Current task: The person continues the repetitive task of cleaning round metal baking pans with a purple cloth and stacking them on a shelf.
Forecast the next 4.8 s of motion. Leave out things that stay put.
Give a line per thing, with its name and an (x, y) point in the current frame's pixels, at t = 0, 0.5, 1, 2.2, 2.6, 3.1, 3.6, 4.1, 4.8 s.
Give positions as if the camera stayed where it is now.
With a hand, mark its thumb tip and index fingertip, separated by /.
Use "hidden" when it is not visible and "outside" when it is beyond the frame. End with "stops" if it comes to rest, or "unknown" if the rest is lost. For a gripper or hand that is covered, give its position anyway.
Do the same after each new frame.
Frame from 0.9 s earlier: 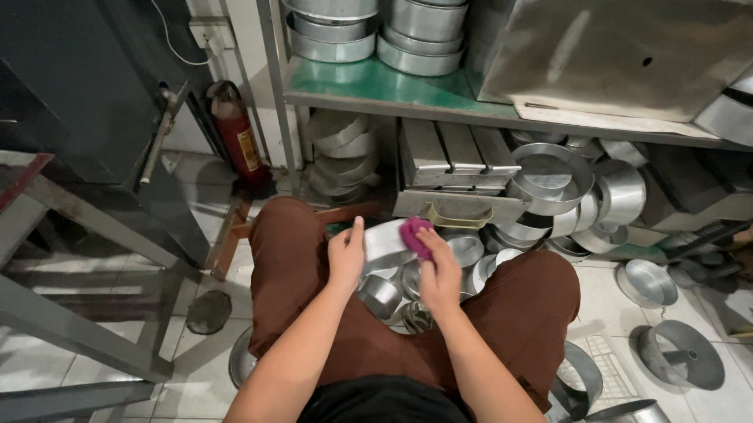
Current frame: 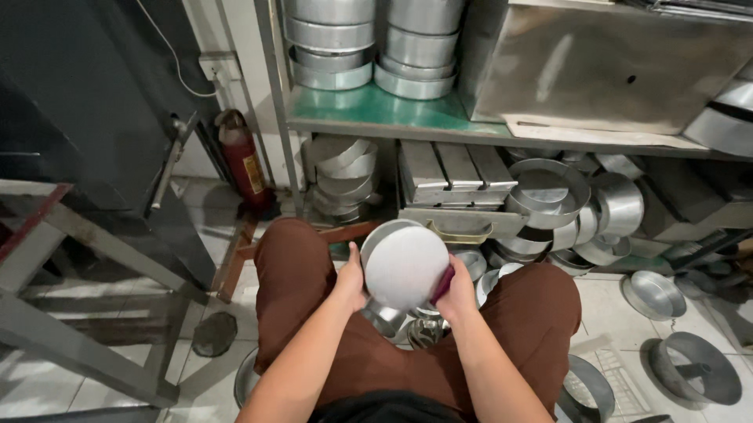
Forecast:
round metal baking pan: (404, 264) (403, 273) (393, 267) (422, 229) (434, 204) (461, 58) outside outside outside
purple cleaning cloth: (444, 283) (446, 250) (424, 245) (430, 226) (473, 154) (527, 63) outside outside outside
left hand: (355, 242)/(368, 265) (384, 255)/(381, 264) (385, 257)/(375, 265) (392, 234)/(405, 249) (432, 203)/(407, 218) (424, 80)/(400, 40) outside outside outside
right hand: (447, 257)/(439, 260) (446, 257)/(446, 249) (429, 264)/(427, 252) (416, 265)/(417, 235) (464, 211)/(455, 210) (523, 64)/(523, 61) outside outside outside

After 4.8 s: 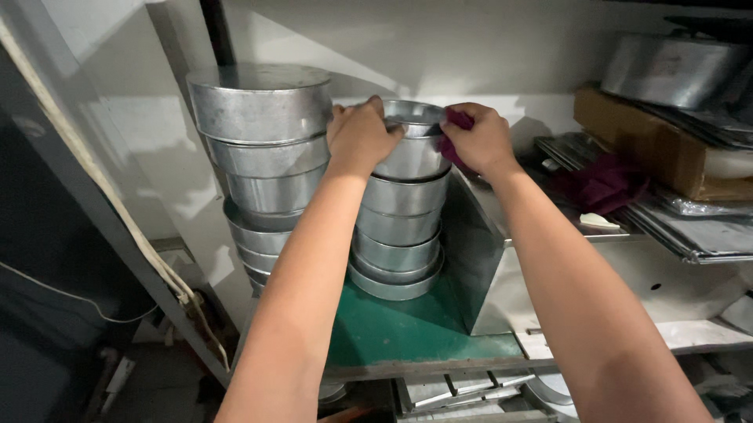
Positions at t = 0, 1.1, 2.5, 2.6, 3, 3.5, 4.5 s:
purple cleaning cloth: (454, 135) outside outside outside outside outside outside
left hand: (405, 134)/(384, 125) outside outside outside outside outside outside
right hand: (445, 131)/(452, 117) outside outside outside outside outside outside

